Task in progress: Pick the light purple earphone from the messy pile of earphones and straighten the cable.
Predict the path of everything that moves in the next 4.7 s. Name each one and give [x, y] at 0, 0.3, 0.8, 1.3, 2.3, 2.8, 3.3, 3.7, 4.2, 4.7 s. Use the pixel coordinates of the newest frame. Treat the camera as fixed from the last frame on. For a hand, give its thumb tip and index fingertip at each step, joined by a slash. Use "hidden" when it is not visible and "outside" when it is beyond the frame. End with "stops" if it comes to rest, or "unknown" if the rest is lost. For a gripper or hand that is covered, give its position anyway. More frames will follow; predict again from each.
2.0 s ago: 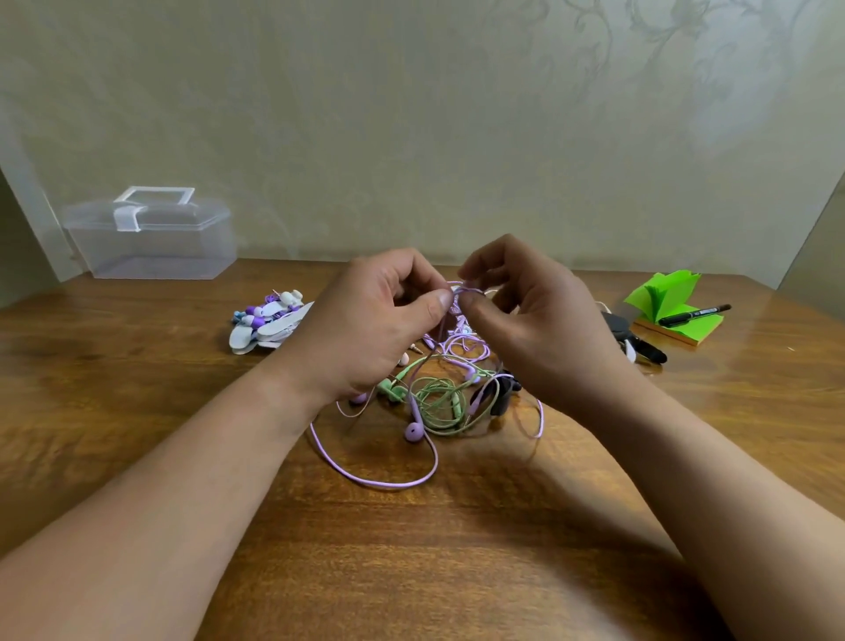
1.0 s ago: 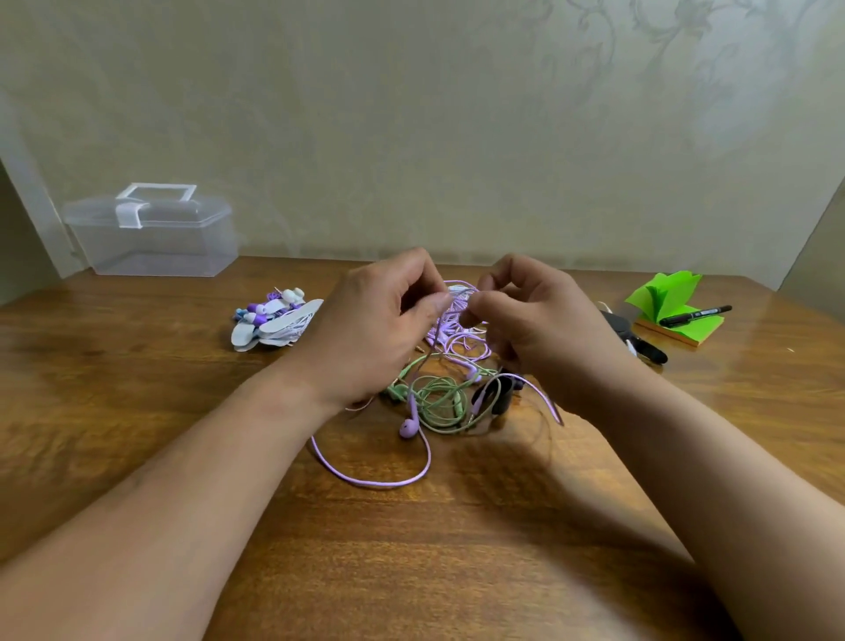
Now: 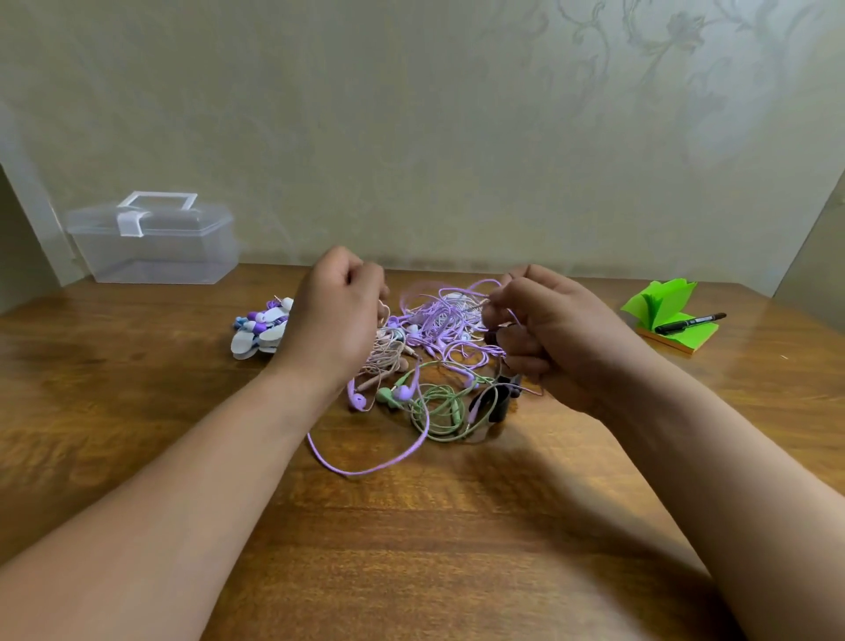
light purple earphones: [429, 311] [452, 317] [441, 303] [427, 308] [494, 356] [499, 333] [513, 343] [485, 358] [453, 268] [497, 333]
left hand: [378, 274]/[379, 288] [466, 316]/[472, 289] [386, 281]/[393, 283] [343, 243]/[339, 270] [427, 263]/[410, 283] [469, 446]/[463, 418] [485, 464]/[479, 438] [464, 320]/[457, 357] [385, 241]/[416, 274] [455, 285]/[437, 327]
right hand: [491, 298]/[504, 296] [478, 311]/[484, 315] [515, 296]/[517, 301] [518, 306]/[516, 309] [546, 263]/[533, 248] [573, 243]/[569, 228] [586, 244]/[591, 233] [528, 255]/[503, 311] [522, 293]/[553, 317] [471, 269]/[468, 322]

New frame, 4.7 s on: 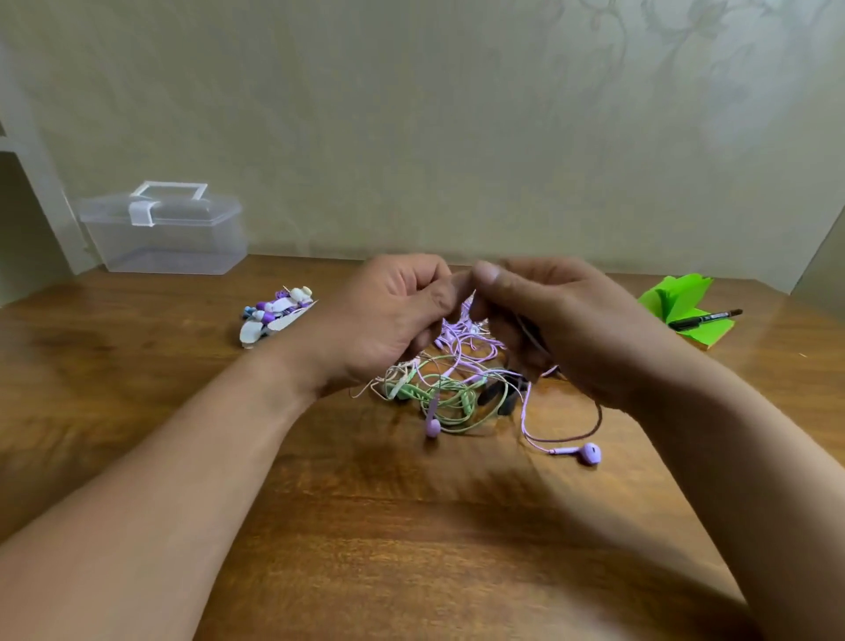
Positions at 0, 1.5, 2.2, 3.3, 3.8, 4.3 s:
light purple earphones: [508, 324] [449, 342] [498, 297] [461, 417] [475, 418] [460, 406]
left hand: [466, 275]/[447, 317] [428, 226]/[449, 280] [480, 313]/[465, 360] [451, 272]/[466, 303] [472, 330]/[490, 346] [454, 269]/[476, 234]
right hand: [483, 258]/[479, 312] [534, 242]/[485, 272] [651, 162]/[649, 188] [564, 235]/[486, 272] [520, 265]/[523, 288] [472, 287]/[468, 316]

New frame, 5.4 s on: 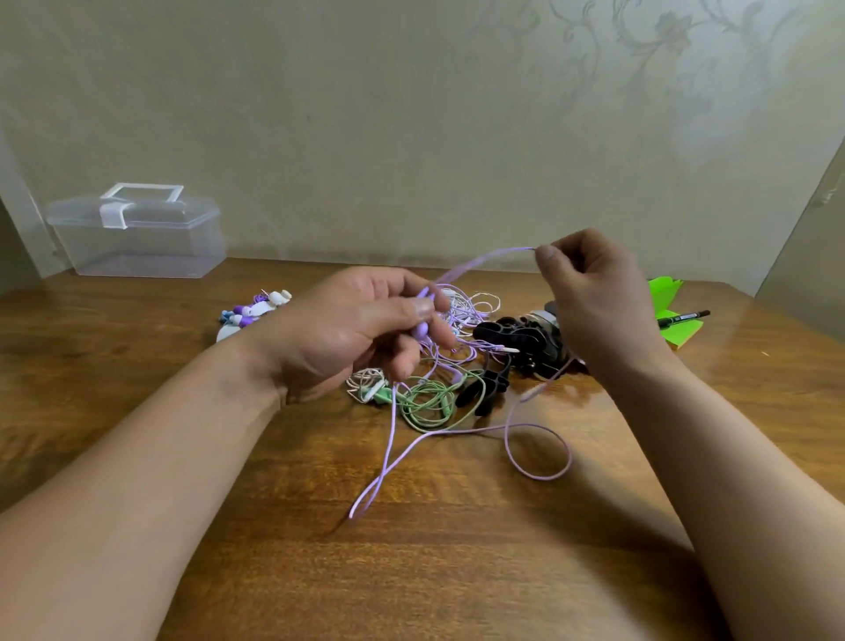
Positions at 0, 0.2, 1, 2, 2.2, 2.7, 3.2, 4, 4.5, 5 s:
light purple earphones: [442, 383] [452, 370] [424, 342] [414, 277] [444, 302] [464, 324] [453, 275] [447, 307] [430, 245] [438, 293]
left hand: [427, 310]/[443, 313] [447, 343]/[463, 360] [417, 311]/[450, 260] [414, 288]/[428, 230] [431, 321]/[464, 276] [453, 344]/[493, 308] [448, 301]/[472, 248] [438, 331]/[475, 289] [432, 274]/[451, 219] [436, 317]/[451, 272]
right hand: [540, 245]/[541, 264] [545, 242]/[547, 260] [453, 297]/[463, 309] [432, 314]/[431, 340] [456, 301]/[472, 310] [492, 266]/[480, 283] [464, 270]/[455, 308] [470, 285]/[478, 295] [445, 298]/[431, 313] [451, 298]/[465, 315]

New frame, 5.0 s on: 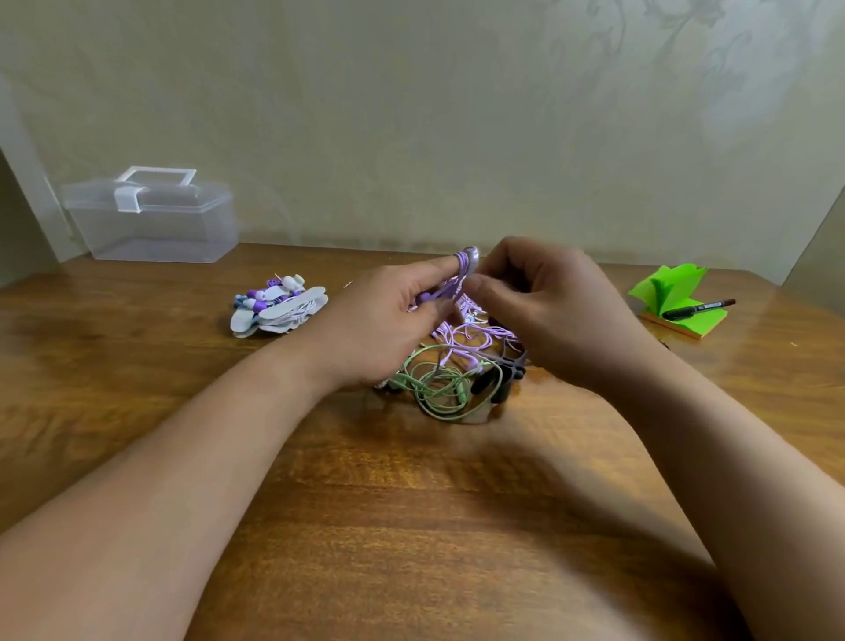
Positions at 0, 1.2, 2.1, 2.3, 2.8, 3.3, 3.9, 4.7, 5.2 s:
light purple earphones: [456, 278] [491, 314] [446, 294] [458, 303] [453, 266] [457, 273] [463, 272] [415, 242] [464, 294]
left hand: [453, 302]/[469, 256] [465, 332]/[499, 301] [435, 302]/[458, 282] [469, 323]/[468, 303] [457, 280]/[487, 253] [457, 278]/[487, 257] [459, 277]/[496, 261] [423, 266]/[431, 229] [453, 315]/[485, 306]
right hand: [470, 282]/[484, 300] [482, 280]/[481, 290] [449, 325]/[449, 338] [478, 284]/[485, 292] [516, 267]/[490, 260] [481, 259]/[479, 256] [494, 251]/[486, 257] [433, 324]/[437, 349] [483, 285]/[494, 288]

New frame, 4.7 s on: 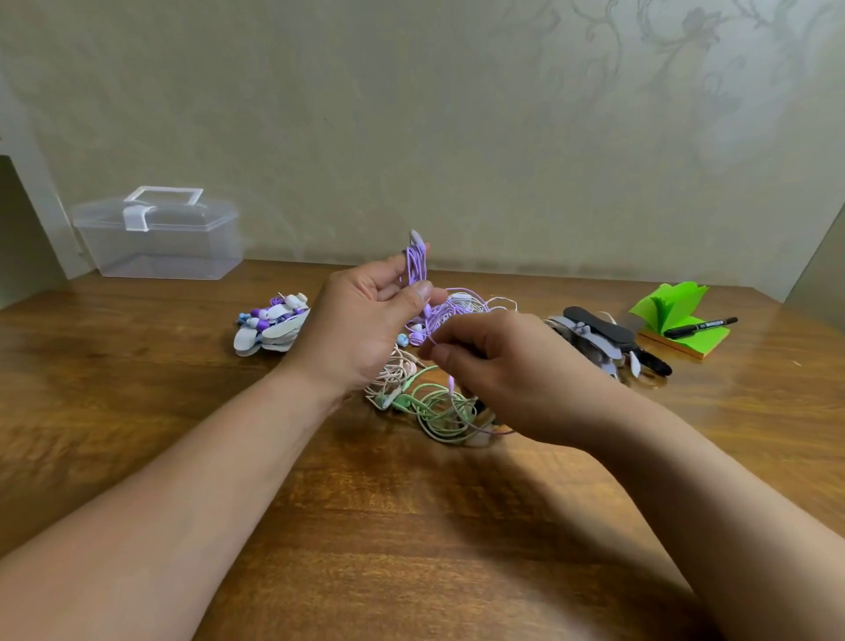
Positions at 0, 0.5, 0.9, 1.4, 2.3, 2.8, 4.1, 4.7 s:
light purple earphones: [416, 264] [464, 316] [465, 344] [430, 261] [477, 312] [457, 287] [437, 289] [437, 294]
black cable organizer: [498, 399] [498, 399] [498, 399] [498, 399] [498, 399] [498, 399] [498, 399] [515, 374]
left hand: [423, 288]/[432, 252] [453, 337]/[484, 328] [460, 361]/[475, 388] [433, 272]/[454, 241] [468, 332]/[511, 315] [451, 293]/[496, 274] [435, 299]/[471, 289] [438, 300]/[475, 293]
right hand: [434, 346]/[437, 370] [482, 309]/[493, 311] [499, 314]/[506, 324] [446, 319]/[418, 313] [507, 273]/[490, 280] [468, 298]/[448, 303] [548, 328]/[525, 325] [518, 394]/[496, 372]

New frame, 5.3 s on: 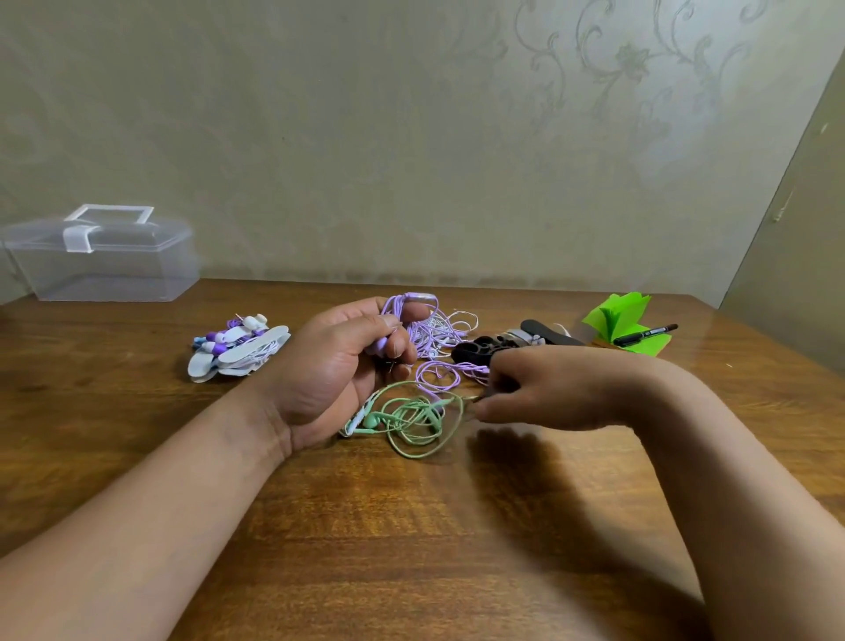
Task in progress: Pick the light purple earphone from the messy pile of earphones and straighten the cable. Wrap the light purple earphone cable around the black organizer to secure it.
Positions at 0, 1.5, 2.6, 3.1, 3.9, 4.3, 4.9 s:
light purple earphones: [393, 315] [418, 310] [393, 336] [413, 345] [421, 327] [403, 340] [397, 318]
black cable organizer: [502, 385] [470, 347] [426, 320] [443, 342] [453, 333] [420, 329] [411, 312]
left hand: [395, 320]/[431, 312] [416, 324]/[451, 319] [416, 298]/[428, 328] [419, 324]/[431, 341] [424, 323]/[457, 316] [394, 337]/[416, 320] [383, 296]/[411, 295]
right hand: [475, 402]/[501, 407] [449, 286]/[452, 330] [421, 314]/[423, 320] [425, 318]/[443, 335] [440, 321]/[450, 319] [439, 309]/[410, 314] [478, 292]/[460, 300]

